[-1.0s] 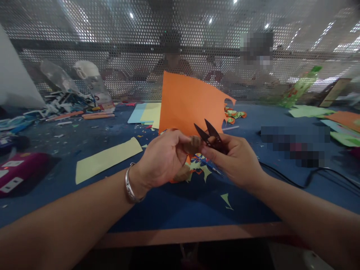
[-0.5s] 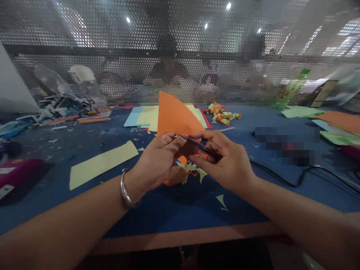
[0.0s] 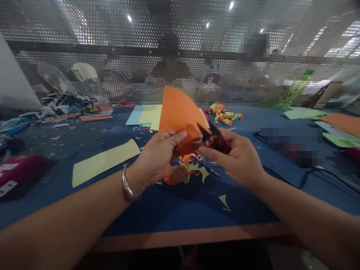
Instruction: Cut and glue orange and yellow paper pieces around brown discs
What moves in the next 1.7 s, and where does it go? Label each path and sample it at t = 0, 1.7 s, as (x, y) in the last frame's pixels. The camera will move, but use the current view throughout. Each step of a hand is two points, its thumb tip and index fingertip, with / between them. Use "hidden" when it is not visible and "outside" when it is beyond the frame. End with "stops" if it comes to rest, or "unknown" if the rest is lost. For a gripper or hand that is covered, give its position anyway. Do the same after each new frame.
black thread snips: (213, 136) (220, 131)
left hand: (190, 133)/(187, 140) (190, 153)/(185, 136)
right hand: (199, 149)/(209, 148) (204, 140)/(212, 140)

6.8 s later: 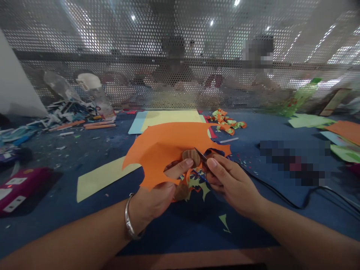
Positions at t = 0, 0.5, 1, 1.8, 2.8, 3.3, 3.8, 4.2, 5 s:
orange paper sheet: (169, 143) (165, 143) (174, 148) (177, 130) (180, 117) (188, 116) (179, 121) (185, 146) (198, 154)
black thread snips: (206, 157) (204, 158) (206, 157) (206, 160) (206, 163) (205, 162) (209, 158) (212, 158) (220, 150)
brown disc: (191, 157) (189, 157) (192, 159) (189, 157) (190, 162) (188, 162) (177, 155) (176, 152) (188, 159)
left hand: (185, 162)/(184, 155) (179, 157)/(179, 148) (198, 159)/(192, 162) (188, 159)/(182, 158) (191, 162)/(180, 164) (194, 162)/(177, 159) (182, 152)/(171, 149) (182, 153)/(177, 144) (191, 159)/(184, 151)
right hand: (207, 159)/(214, 174) (204, 158)/(207, 172) (206, 158)/(212, 171) (207, 160)/(212, 176) (205, 164)/(212, 175) (205, 166)/(212, 172) (212, 160)/(213, 172) (216, 160)/(219, 173) (229, 153)/(225, 166)

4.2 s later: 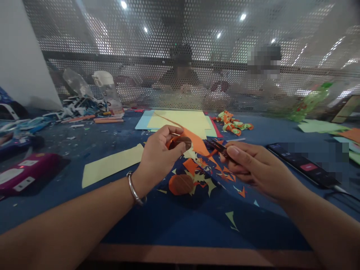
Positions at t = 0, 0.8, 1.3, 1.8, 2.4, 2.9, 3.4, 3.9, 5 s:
orange paper sheet: (191, 137) (205, 145) (196, 129) (204, 137) (211, 123) (214, 117) (218, 108) (200, 123) (210, 140)
black thread snips: (219, 148) (228, 140) (216, 152) (213, 156) (215, 154) (216, 152) (213, 154) (213, 152) (216, 153)
brown disc: (183, 143) (195, 150) (193, 146) (191, 145) (197, 152) (201, 156) (197, 151) (192, 146) (200, 154)
left hand: (188, 144)/(183, 135) (198, 149)/(191, 142) (195, 144)/(190, 137) (195, 145)/(188, 136) (199, 152)/(191, 139) (204, 156)/(193, 145) (200, 151)/(188, 140) (194, 146)/(184, 136) (202, 154)/(193, 141)
right hand: (225, 148)/(226, 164) (238, 140)/(233, 157) (219, 150)/(222, 167) (216, 154)/(222, 172) (217, 151)/(221, 169) (219, 149)/(224, 166) (216, 150)/(219, 168) stops

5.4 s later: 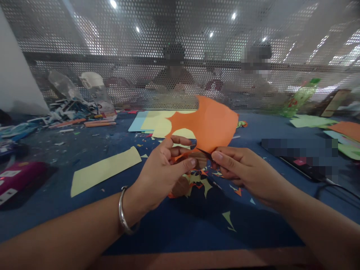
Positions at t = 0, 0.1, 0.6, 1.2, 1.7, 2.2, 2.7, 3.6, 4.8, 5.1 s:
orange paper sheet: (211, 125) (212, 122) (216, 128) (216, 144) (229, 128) (209, 131) (206, 144) stops
black thread snips: (209, 155) (209, 155) (207, 158) (203, 157) (210, 140) (206, 152) (211, 147) (204, 152) stops
brown disc: (197, 158) (197, 158) (195, 162) (191, 161) (189, 159) (191, 156) (197, 156) (193, 153) stops
left hand: (200, 159)/(189, 145) (200, 160)/(189, 144) (198, 161)/(186, 141) (194, 163)/(185, 140) (192, 159)/(183, 139) (198, 160)/(184, 133) (201, 155)/(195, 156) (200, 151)/(201, 156) (201, 152)/(197, 153) (201, 153)/(197, 154)
right hand: (211, 153)/(220, 170) (210, 153)/(219, 170) (208, 156)/(220, 174) (204, 157)/(209, 170) (211, 135)/(213, 151) (193, 162)/(200, 163) (198, 159)/(203, 159) (203, 154)/(204, 165) (207, 153)/(216, 170) (207, 152)/(217, 169)

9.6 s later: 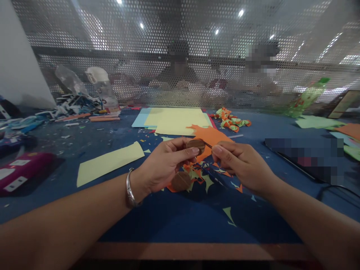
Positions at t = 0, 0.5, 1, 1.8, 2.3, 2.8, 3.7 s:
brown disc: (196, 147) (195, 146) (194, 148) (193, 151) (192, 152) (188, 146) (189, 147)
left hand: (206, 150)/(202, 150) (203, 151)/(200, 152) (201, 152)/(201, 152) (200, 155)/(202, 154) (198, 156)/(200, 157) (195, 151)/(193, 151) (196, 151)/(194, 150)
right hand: (212, 148)/(218, 165) (211, 148)/(218, 165) (210, 150)/(220, 167) (208, 151)/(219, 168) (207, 152)/(218, 168) (210, 147)/(219, 163) (211, 143)/(214, 157)

